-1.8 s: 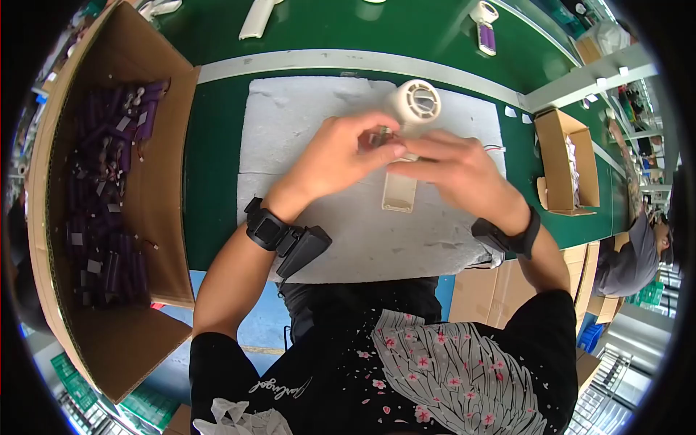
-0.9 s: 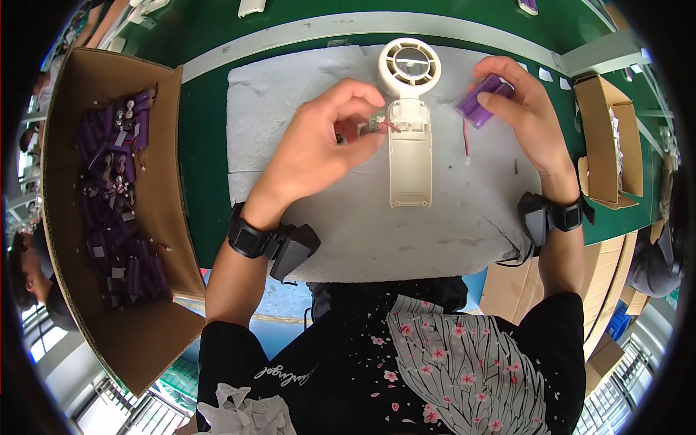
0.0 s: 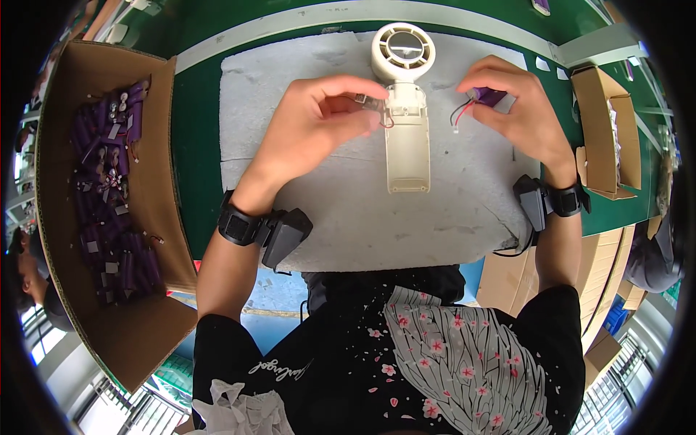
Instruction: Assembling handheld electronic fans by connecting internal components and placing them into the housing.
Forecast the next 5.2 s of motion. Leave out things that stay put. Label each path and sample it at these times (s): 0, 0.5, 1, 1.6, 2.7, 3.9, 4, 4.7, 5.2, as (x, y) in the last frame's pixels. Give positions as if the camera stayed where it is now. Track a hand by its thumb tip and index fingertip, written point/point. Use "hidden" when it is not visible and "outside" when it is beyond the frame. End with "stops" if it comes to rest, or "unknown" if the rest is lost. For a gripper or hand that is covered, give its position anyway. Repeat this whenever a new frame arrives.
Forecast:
purple battery pack: (489, 98) (493, 95) (453, 137) (448, 141) (463, 140) (456, 132) (456, 132) (458, 129) (458, 127)
small green circuit board: (370, 103) (375, 107) (382, 114) (383, 122) (383, 120) (383, 116) (383, 119) (383, 111) (395, 115)
left hand: (373, 120)/(386, 106) (376, 116)/(386, 103) (391, 127)/(399, 114) (388, 138)/(400, 126) (392, 133)/(396, 125) (398, 128)/(402, 117) (396, 132)/(402, 118) (397, 122)/(399, 113) (403, 125)/(399, 120)
right hand: (478, 112)/(465, 94) (460, 107)/(455, 95) (421, 138)/(409, 121) (421, 139)/(408, 132) (419, 135)/(425, 135) (413, 133)/(413, 132) (412, 134)/(413, 133) (416, 123)/(414, 115) (417, 115)/(415, 107)

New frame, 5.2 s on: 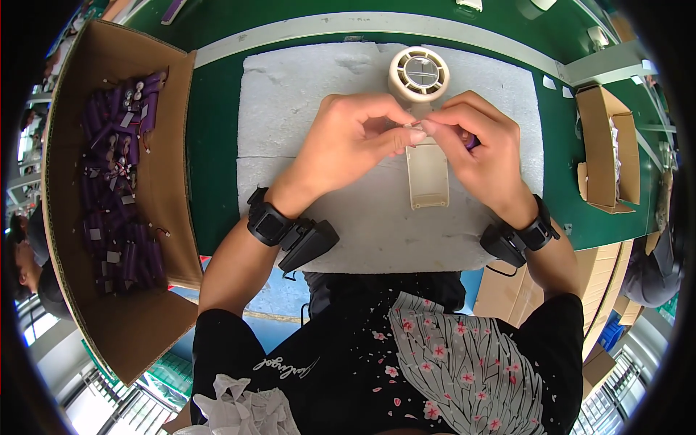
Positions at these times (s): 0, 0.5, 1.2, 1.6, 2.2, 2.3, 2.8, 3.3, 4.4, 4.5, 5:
left hand: (419, 135)/(414, 130) (417, 132)/(412, 130) (399, 146)/(412, 111) (397, 144)/(406, 116) (400, 144)/(404, 121) (397, 145)/(402, 122) (396, 142)/(405, 117) (395, 140)/(404, 115) (399, 143)/(405, 120) (399, 141)/(407, 119) (398, 138)/(412, 113)
right hand: (432, 126)/(431, 118) (429, 131)/(429, 125) (425, 144)/(425, 139) (425, 143)/(426, 138) (425, 144)/(426, 140) (425, 144)/(425, 141) (424, 145)/(424, 140) (424, 143)/(425, 140) (424, 144)/(428, 141) (425, 145)/(427, 141) (423, 147)/(422, 140)

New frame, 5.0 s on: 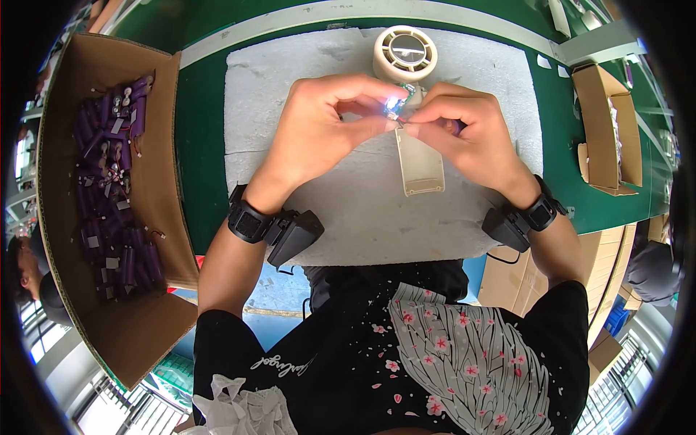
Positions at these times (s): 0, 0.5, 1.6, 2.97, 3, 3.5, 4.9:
purple battery pack: (454, 127) (460, 120) (456, 116) (465, 112) (465, 112) (463, 117) (459, 122)
small green circuit board: (398, 103) (403, 104) (418, 103) (413, 101) (413, 102) (412, 108) (414, 115)
left hand: (386, 123)/(399, 96) (385, 124)/(413, 90) (394, 120)/(402, 98) (401, 131)/(409, 96) (400, 131)/(409, 96) (400, 129)/(411, 97) (397, 126)/(423, 105)
right hand: (413, 131)/(412, 124) (416, 118)/(422, 104) (413, 115)/(414, 85) (423, 104)/(424, 88) (423, 105)/(425, 90) (424, 114)/(424, 98) (422, 132)/(428, 110)

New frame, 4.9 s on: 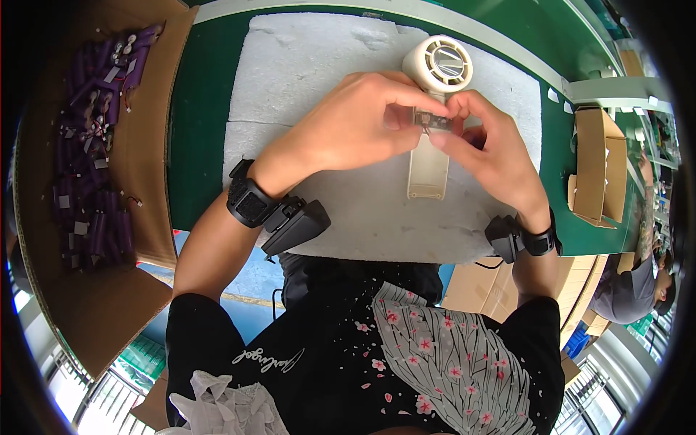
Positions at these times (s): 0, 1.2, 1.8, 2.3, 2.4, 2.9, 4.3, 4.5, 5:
purple battery pack: (474, 136) (452, 121) stops
small green circuit board: (432, 121) (407, 96) (408, 94) (406, 94) (403, 96) (404, 100) (399, 91) (400, 87) (399, 82)
white adhesive backing paper: hidden (460, 118) (461, 116) (475, 117) hidden hidden hidden hidden hidden
white handheld fan housing: hidden outside outside outside outside outside (579, 16) (568, 111) (566, 128)
left hand: (413, 127)/(442, 113) (394, 106)/(412, 86) (394, 105)/(415, 83) (390, 108)/(411, 84) (389, 108)/(409, 85) (383, 112)/(406, 89) (380, 105)/(405, 82) (384, 99)/(406, 78) (386, 97)/(406, 78)
right hand: (436, 138)/(446, 118) (462, 141)/(467, 135) (467, 136)/(472, 131) (497, 129)/(502, 121) (557, 128)/(561, 118) (586, 25)/(592, 27) unknown

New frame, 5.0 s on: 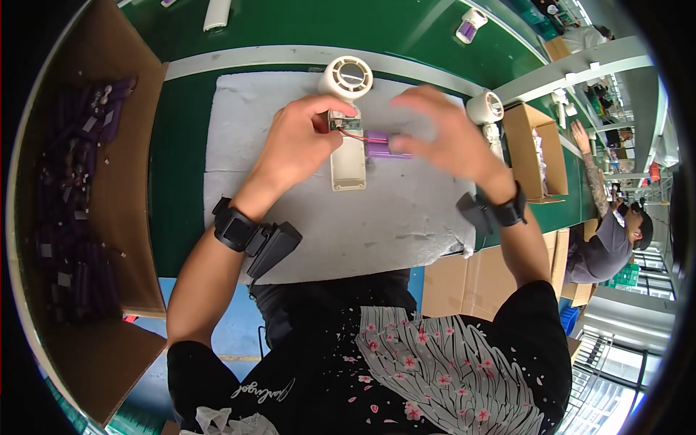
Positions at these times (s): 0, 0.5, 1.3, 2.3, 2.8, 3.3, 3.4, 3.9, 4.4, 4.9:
white handheld fan housing: (347, 126) (347, 126) (343, 128) (349, 127) (349, 126) (350, 126) (350, 126) (348, 129) (351, 131) (372, 136)
purple battery pack: (386, 145) (399, 163) (383, 169) (360, 167) (356, 162) (358, 161) (358, 160) (355, 161) (357, 161) (376, 179)
small green circuit board: (345, 123) (345, 124) (343, 128) (351, 129) (350, 126) (351, 127) (351, 126) (344, 128) (349, 129) (362, 145)
left hand: (335, 137)/(350, 119) (337, 138)/(349, 117) (331, 140)/(344, 116) (335, 137)/(352, 120) (335, 135)/(350, 121) (334, 136)/(346, 122) (333, 137)/(343, 123) (339, 139)/(346, 121) (349, 161)/(354, 123) (366, 169)/(369, 135)
right hand: (405, 135)/(405, 98) (394, 162)/(368, 131) (396, 210)/(358, 143) (367, 204)/(355, 157) (367, 198)/(359, 158) (367, 193)/(363, 164) (368, 191)/(367, 166) (366, 189)/(365, 157) (369, 192)/(367, 145) (364, 162)/(374, 145)

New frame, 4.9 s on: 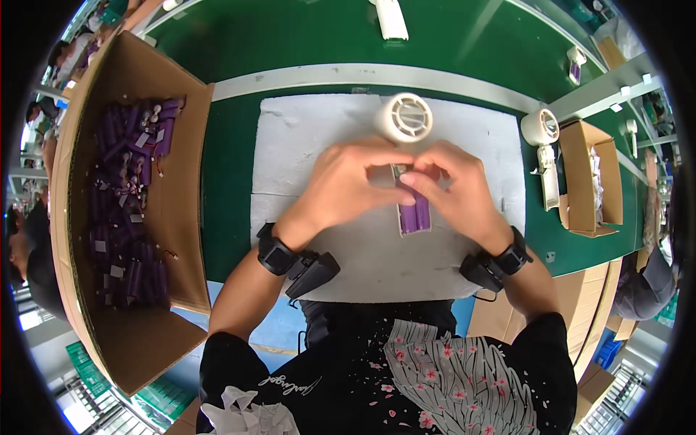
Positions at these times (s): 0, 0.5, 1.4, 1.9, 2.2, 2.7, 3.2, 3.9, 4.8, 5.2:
white handheld fan housing: (409, 165) (406, 173) (493, 32) stops
purple battery pack: (413, 209) (414, 214) (505, 49) stops
white handheld fan housing: (545, 156) (545, 156) (546, 153) (430, 184) (431, 189) (430, 211) (372, 239) (399, 176) (422, 167) (422, 167)
purple battery pack: hidden hidden hidden hidden hidden hidden hidden (370, 153) (453, 168) (455, 175)
small green circuit board: hidden hidden hidden hidden (440, 164) hidden hidden (387, 164) (392, 175) (393, 183)
left hand: (406, 196)/(411, 160) (405, 204)/(414, 165) (410, 168)/(392, 172) (444, 185)/(435, 162) (450, 190)/(447, 168) (435, 112)/(426, 74) (383, 122)/(365, 92) (402, 177)/(396, 169) (401, 188)/(405, 180) (396, 195)/(408, 173)
right hand: (405, 188)/(416, 171) (415, 212)/(420, 188) (540, 136)/(550, 110) (458, 135)/(480, 114) (367, 140)/(370, 97) (186, 253)/(181, 230) (176, 263)/(177, 245) outside (432, 174)/(435, 118) (433, 184)/(435, 124)

